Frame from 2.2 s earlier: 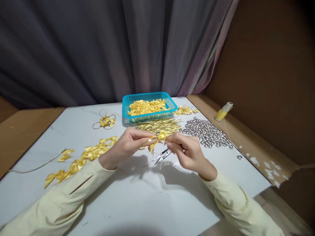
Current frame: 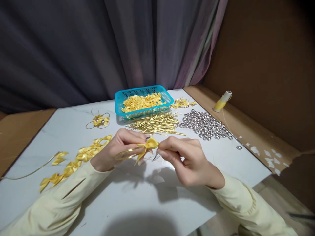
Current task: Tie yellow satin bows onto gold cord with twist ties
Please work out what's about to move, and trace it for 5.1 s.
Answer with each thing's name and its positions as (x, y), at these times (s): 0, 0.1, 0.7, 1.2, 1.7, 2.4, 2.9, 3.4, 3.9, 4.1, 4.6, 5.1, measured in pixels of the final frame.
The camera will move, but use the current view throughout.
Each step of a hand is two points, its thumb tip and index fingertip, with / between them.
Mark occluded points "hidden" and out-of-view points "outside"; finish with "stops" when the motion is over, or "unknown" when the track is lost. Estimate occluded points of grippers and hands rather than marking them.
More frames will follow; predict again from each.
yellow satin bow with gold cord loop and bell: (149, 145) (150, 144) (155, 146) (156, 146) (156, 141) (145, 147) (148, 147) (150, 151) (153, 156) (153, 159) (154, 158) (148, 152)
left hand: (146, 151)/(144, 162) (147, 149)/(145, 160) (150, 149)/(151, 160) (152, 150)/(149, 163) (151, 147)/(149, 161) (142, 148)/(148, 154) (147, 150)/(149, 159) (143, 157)/(149, 159) (146, 163)/(151, 168) (147, 166)/(153, 169) (147, 166)/(152, 172) (145, 156)/(149, 162)
right hand: (163, 153)/(162, 161) (166, 153)/(163, 161) (185, 159)/(171, 162) (182, 158)/(169, 164) (172, 146)/(164, 154) (157, 151)/(158, 156) (152, 154)/(152, 153) (158, 143)/(154, 141) (155, 151)/(153, 156) (159, 151)/(153, 157) (160, 152)/(155, 164) (158, 165)/(165, 164)

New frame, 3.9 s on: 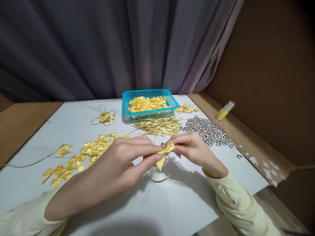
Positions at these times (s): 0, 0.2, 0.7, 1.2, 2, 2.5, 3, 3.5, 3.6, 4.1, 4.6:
yellow satin bow with gold cord loop and bell: (165, 152) (166, 155) (167, 154) (160, 148) (155, 168) (157, 155) (160, 142) (157, 142) (156, 142) (156, 146) (161, 151)
needle with thin yellow thread: hidden hidden hidden hidden hidden (171, 154) (178, 132) (150, 156) (150, 157) (188, 138) hidden
left hand: (161, 158)/(164, 163) (162, 159)/(166, 164) (162, 160)/(165, 167) (158, 152)/(160, 158) unknown
right hand: (167, 148)/(164, 153) (170, 148)/(165, 154) (171, 150)/(167, 160) (171, 160)/(177, 160) (167, 166)/(169, 171) (179, 152)/(183, 162) (195, 128)/(190, 131) (155, 163)/(155, 167) (156, 164)/(158, 171) (199, 140)/(192, 140) (173, 141)/(175, 150)

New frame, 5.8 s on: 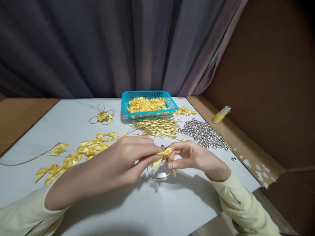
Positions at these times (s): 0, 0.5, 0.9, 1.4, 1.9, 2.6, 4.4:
yellow satin bow with gold cord loop and bell: (163, 155) (162, 153) (162, 153) (161, 160) (161, 161) (162, 163) hidden
needle with thin yellow thread: hidden (175, 155) (178, 154) (178, 158) (180, 155) (198, 135) (191, 98)
left hand: (158, 158)/(164, 162) (158, 156)/(161, 161) (159, 156)/(159, 162) (160, 160)/(158, 170) unknown
right hand: (171, 168)/(168, 163) (180, 156)/(176, 154) (182, 157)/(180, 156) (188, 157)/(188, 147) (186, 152)/(194, 134) (201, 121)/(205, 108) (193, 101)/(205, 100)

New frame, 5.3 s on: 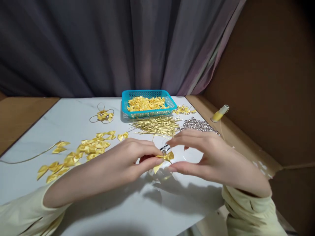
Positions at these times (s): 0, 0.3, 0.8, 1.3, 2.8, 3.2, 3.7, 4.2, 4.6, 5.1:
yellow satin bow with gold cord loop and bell: (165, 159) (164, 160) (163, 157) (162, 153) (160, 156) (160, 158) (161, 160) (163, 158) (163, 155) (156, 151)
left hand: (163, 160)/(162, 168) (163, 158)/(160, 170) (161, 155)/(159, 165) (163, 156)/(152, 167) (161, 169)/(144, 175) (159, 165)/(150, 175) (158, 161)/(159, 164) (161, 157)/(160, 162) (161, 152)/(160, 158) (155, 147)/(153, 151)
right hand: (172, 167)/(168, 150) (171, 160)/(167, 163) (170, 158)/(168, 160) (173, 153)/(169, 158) (169, 158)/(166, 158) (168, 159)/(166, 163) (168, 161)/(164, 167) (169, 157)/(166, 162) (168, 153)/(165, 159) (159, 149)/(158, 153)

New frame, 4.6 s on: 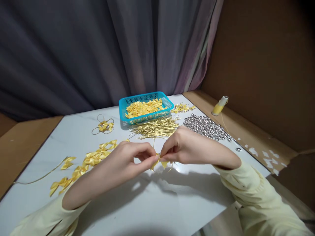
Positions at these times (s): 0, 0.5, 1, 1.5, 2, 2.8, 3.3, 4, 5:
yellow satin bow with gold cord loop and bell: (159, 161) (155, 156) (154, 154) (154, 154) (155, 154) (155, 153) (154, 155) (156, 158) (153, 145)
needle with thin yellow thread: hidden hidden hidden hidden hidden hidden (158, 138) (169, 124) (155, 154)
left hand: (157, 158)/(157, 164) (153, 153)/(152, 156) (153, 151)/(152, 146) (154, 152)/(154, 153) (155, 152)/(152, 158) (155, 150)/(154, 158) (151, 152)/(148, 162) (152, 156)/(148, 166) (151, 143)/(150, 151)
right hand: (165, 157)/(163, 164) (158, 154)/(158, 157) (157, 153)/(157, 156) (157, 152)/(157, 155) (157, 152)/(157, 155) (158, 150)/(158, 153) (163, 137)/(161, 139) (180, 122)/(173, 116) (159, 154)/(156, 163)

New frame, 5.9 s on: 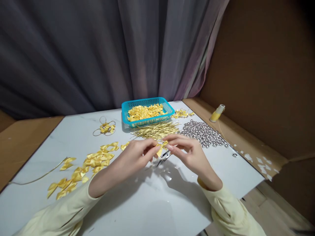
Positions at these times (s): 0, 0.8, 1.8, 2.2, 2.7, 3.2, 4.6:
yellow satin bow with gold cord loop and bell: (161, 147) (161, 146) (154, 144) (157, 146) (161, 146) (163, 146) (165, 141)
needle with thin yellow thread: hidden (164, 153) (181, 165) (166, 159) (162, 156) (164, 155) (166, 149)
left hand: (161, 147)/(158, 156) (160, 146)/(157, 155) (153, 142)/(153, 149) (155, 143)/(156, 149) (160, 146)/(157, 156) (162, 146)/(159, 154) (163, 146)/(163, 147)
right hand: (168, 147)/(165, 150) (169, 150)/(168, 158) (205, 189)/(193, 195) (169, 163)/(173, 176) (166, 157)/(171, 168) (167, 157)/(174, 168) (167, 152)/(168, 161)

